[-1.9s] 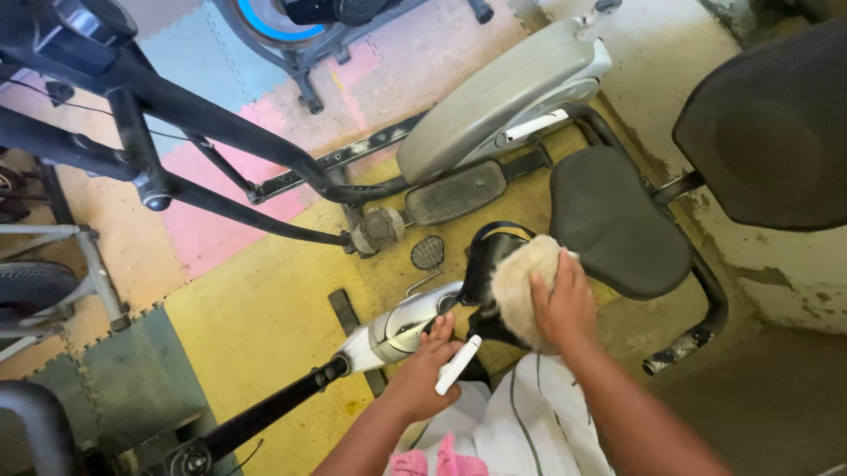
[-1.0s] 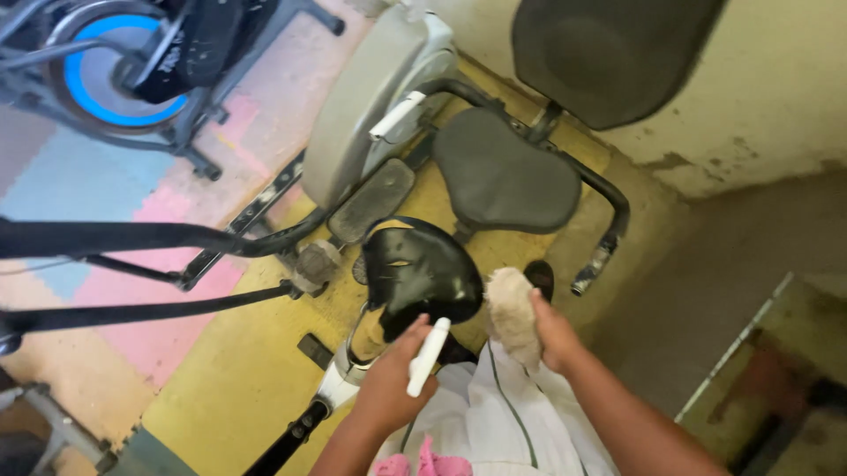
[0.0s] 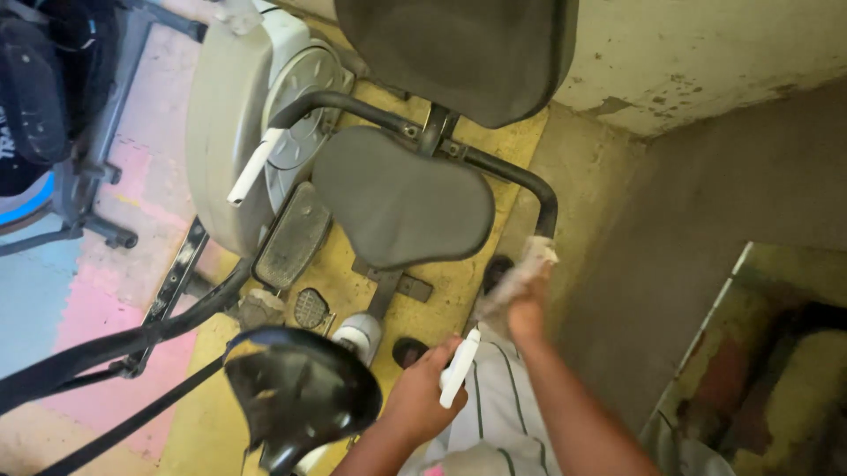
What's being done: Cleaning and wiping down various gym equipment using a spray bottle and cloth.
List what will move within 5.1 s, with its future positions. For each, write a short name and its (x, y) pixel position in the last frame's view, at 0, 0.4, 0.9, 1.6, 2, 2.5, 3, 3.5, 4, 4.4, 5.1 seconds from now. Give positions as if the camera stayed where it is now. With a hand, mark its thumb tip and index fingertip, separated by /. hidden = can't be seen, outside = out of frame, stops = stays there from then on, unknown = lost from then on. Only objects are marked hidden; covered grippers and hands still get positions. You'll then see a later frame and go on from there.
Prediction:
white spray bottle: (457, 369) (478, 299) (494, 258) (507, 273) (500, 274) (513, 272) (487, 262) (489, 268) (484, 274) (479, 274) (483, 360)
fluffy beige cloth: (520, 275) (522, 212) (515, 239) (571, 250) (581, 237) (596, 231) (533, 226) (533, 199) (511, 190) (526, 193) (519, 279)
left hand: (457, 387)/(456, 338) (482, 313)/(474, 272) (501, 266)/(491, 239) (505, 288)/(497, 257) (503, 288)/(497, 253) (520, 283)/(522, 245) (493, 272)/(489, 231) (494, 277)/(490, 238) (490, 284)/(487, 241) (487, 283)/(483, 243) (489, 367)/(492, 324)
right hand: (528, 269)/(538, 260) (531, 192)/(546, 178) (510, 252)/(538, 240) (605, 239)/(577, 231) (589, 223)/(549, 225) (581, 223)/(547, 221) (504, 251)/(537, 216) (517, 210)/(549, 186) (519, 190)/(533, 166) (529, 192)/(531, 188) (499, 299)/(529, 273)

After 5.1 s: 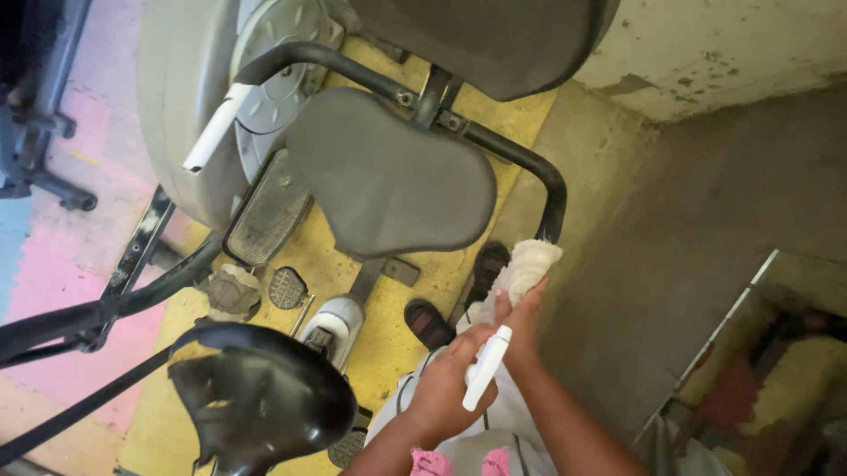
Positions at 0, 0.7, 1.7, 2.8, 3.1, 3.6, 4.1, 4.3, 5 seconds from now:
white spray bottle: (483, 369) (489, 307) (485, 243) (484, 231) (496, 240) (496, 234) (492, 242) (490, 243) (463, 254)
fluffy beige cloth: (524, 272) (514, 264) (512, 218) (478, 178) (532, 216) (555, 217) (449, 162) (465, 169) (509, 208)
left hand: (489, 377)/(495, 329) (500, 318)/(497, 267) (494, 254)/(482, 212) (492, 244)/(477, 201) (505, 253)/(488, 224) (505, 248)/(489, 224) (502, 256)/(480, 220) (498, 257)/(477, 221) (475, 267)/(449, 225)
right hand: (501, 294)/(536, 266) (504, 276)/(522, 264) (514, 211)/(540, 187) (486, 197)/(492, 159) (531, 212)/(547, 202) (581, 207)/(567, 200) (468, 174)/(455, 138) (474, 187)/(476, 152) (528, 229)/(538, 224)

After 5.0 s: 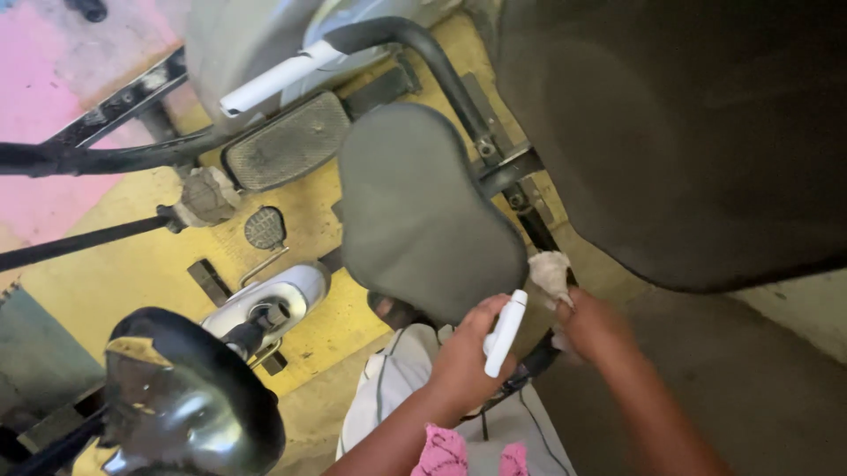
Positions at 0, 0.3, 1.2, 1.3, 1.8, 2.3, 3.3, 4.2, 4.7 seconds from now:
white spray bottle: (502, 336) (439, 318) (428, 331) (430, 328) (474, 330) (479, 328) (494, 322) (456, 289) (454, 288)
fluffy beige cloth: (551, 280) (492, 296) (470, 129) (489, 159) (557, 237) (549, 236) (514, 246) (492, 236) (464, 190)
left hand: (508, 355)/(503, 299) (453, 326)/(437, 273) (440, 340)/(424, 285) (441, 339)/(425, 284) (485, 346)/(476, 285) (491, 355)/(480, 275) (512, 279)/(493, 274) (476, 280)/(455, 262) (469, 278)/(447, 261)
right hand: (559, 313)/(569, 310) (514, 332)/(531, 276) (471, 146)/(483, 104) (487, 176)/(502, 142) (552, 247)/(576, 225) (544, 244)/(572, 227) (506, 273)/(527, 238) (502, 267)/(490, 232) (470, 211)/(471, 168)

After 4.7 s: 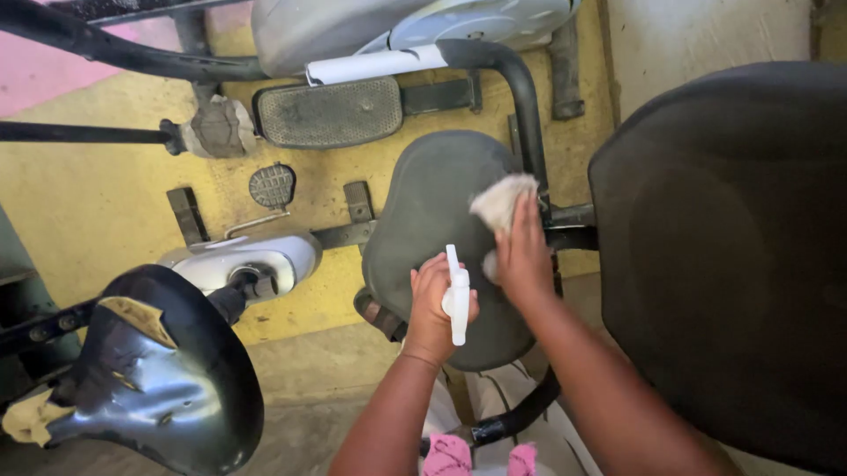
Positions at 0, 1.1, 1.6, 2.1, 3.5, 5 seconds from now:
white spray bottle: (455, 299) (457, 289) (456, 287) (458, 288) (466, 284) (402, 326)
fluffy beige cloth: (503, 212) (502, 246) (466, 144) (431, 146) (479, 179) (499, 245)
left hand: (474, 295)/(461, 271) (472, 289)/(460, 267) (470, 282)/(460, 271) (471, 285)/(460, 270) (470, 284)/(461, 269) (427, 322)/(385, 280)
right hand: (498, 233)/(520, 194) (484, 277)/(485, 237) (438, 143)/(445, 136) (382, 178)/(391, 164) (459, 210)/(449, 174) (487, 268)/(481, 238)

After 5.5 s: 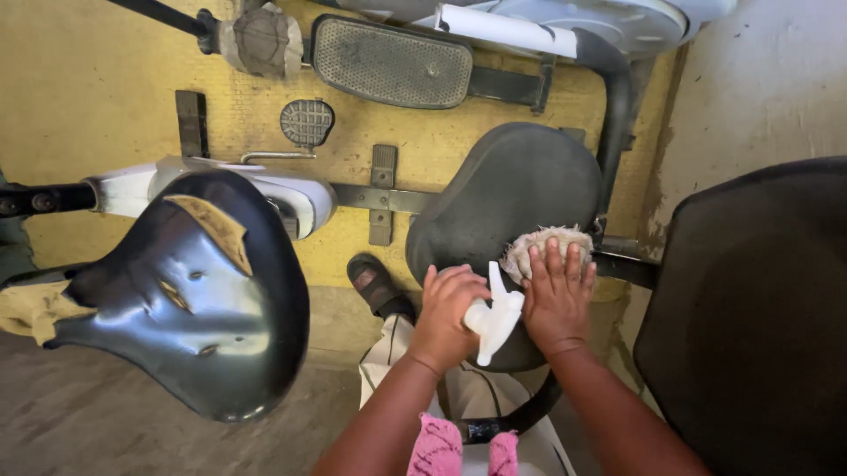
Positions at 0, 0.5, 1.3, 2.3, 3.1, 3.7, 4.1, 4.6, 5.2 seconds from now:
white spray bottle: (486, 316) (501, 325) (498, 323) (495, 321) (449, 341) (356, 356) (376, 355) (387, 360) (454, 371)
fluffy beige cloth: (547, 257) (544, 174) (530, 156) (555, 149) (519, 212) (441, 291) (486, 361) (487, 244) (523, 363)
left hand: (490, 323)/(487, 297) (496, 319)/(492, 299) (497, 325)/(489, 295) (490, 323)/(484, 292) (458, 343)/(449, 324) (384, 353)/(361, 331) (401, 359)/(381, 337) (417, 360)/(396, 338) (475, 377)/(468, 351)
right hand: (528, 283)/(533, 248) (507, 196)/(501, 159) (489, 164)/(495, 126) (537, 153)/(564, 120) (486, 227)/(491, 191) (399, 299)/(400, 276) (442, 356)/(429, 327) (465, 231)/(475, 195) (502, 380)/(507, 344)

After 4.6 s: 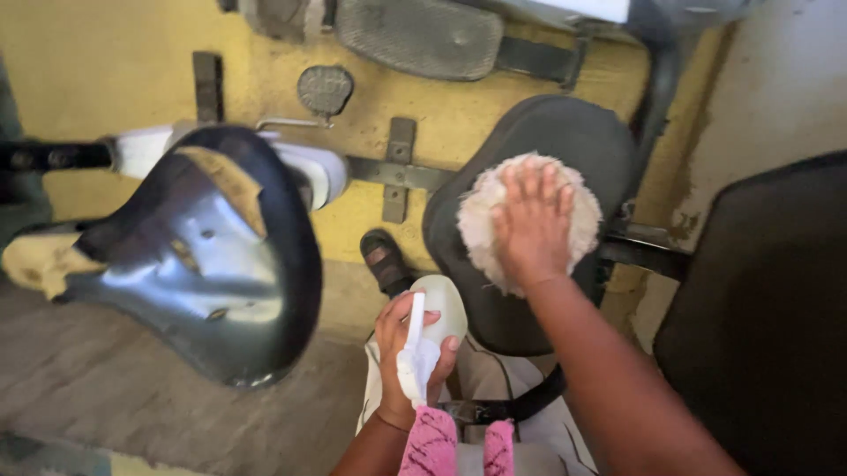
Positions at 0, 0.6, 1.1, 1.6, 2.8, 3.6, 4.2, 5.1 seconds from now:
white spray bottle: (425, 338) (495, 351) (512, 365) (503, 409) (478, 459) (543, 469) (521, 420) (561, 316)
fluffy beige cloth: (527, 221) (561, 346) (626, 240) (593, 353) (615, 433) (610, 434) (605, 431) (558, 360)
left hand: (456, 339)/(434, 315) (516, 358)/(510, 330) (524, 380)/(529, 354) (496, 429)/(524, 350) outside/(510, 432) outside/(554, 437) (510, 448)/(518, 402) (593, 331)/(582, 233)
right hand: (503, 207)/(514, 169) (538, 363)/(543, 326) (588, 216)/(641, 180) (572, 363)/(578, 335) (648, 450)/(658, 432) (640, 454)/(656, 437) (633, 447)/(649, 432) (514, 353)/(533, 318)

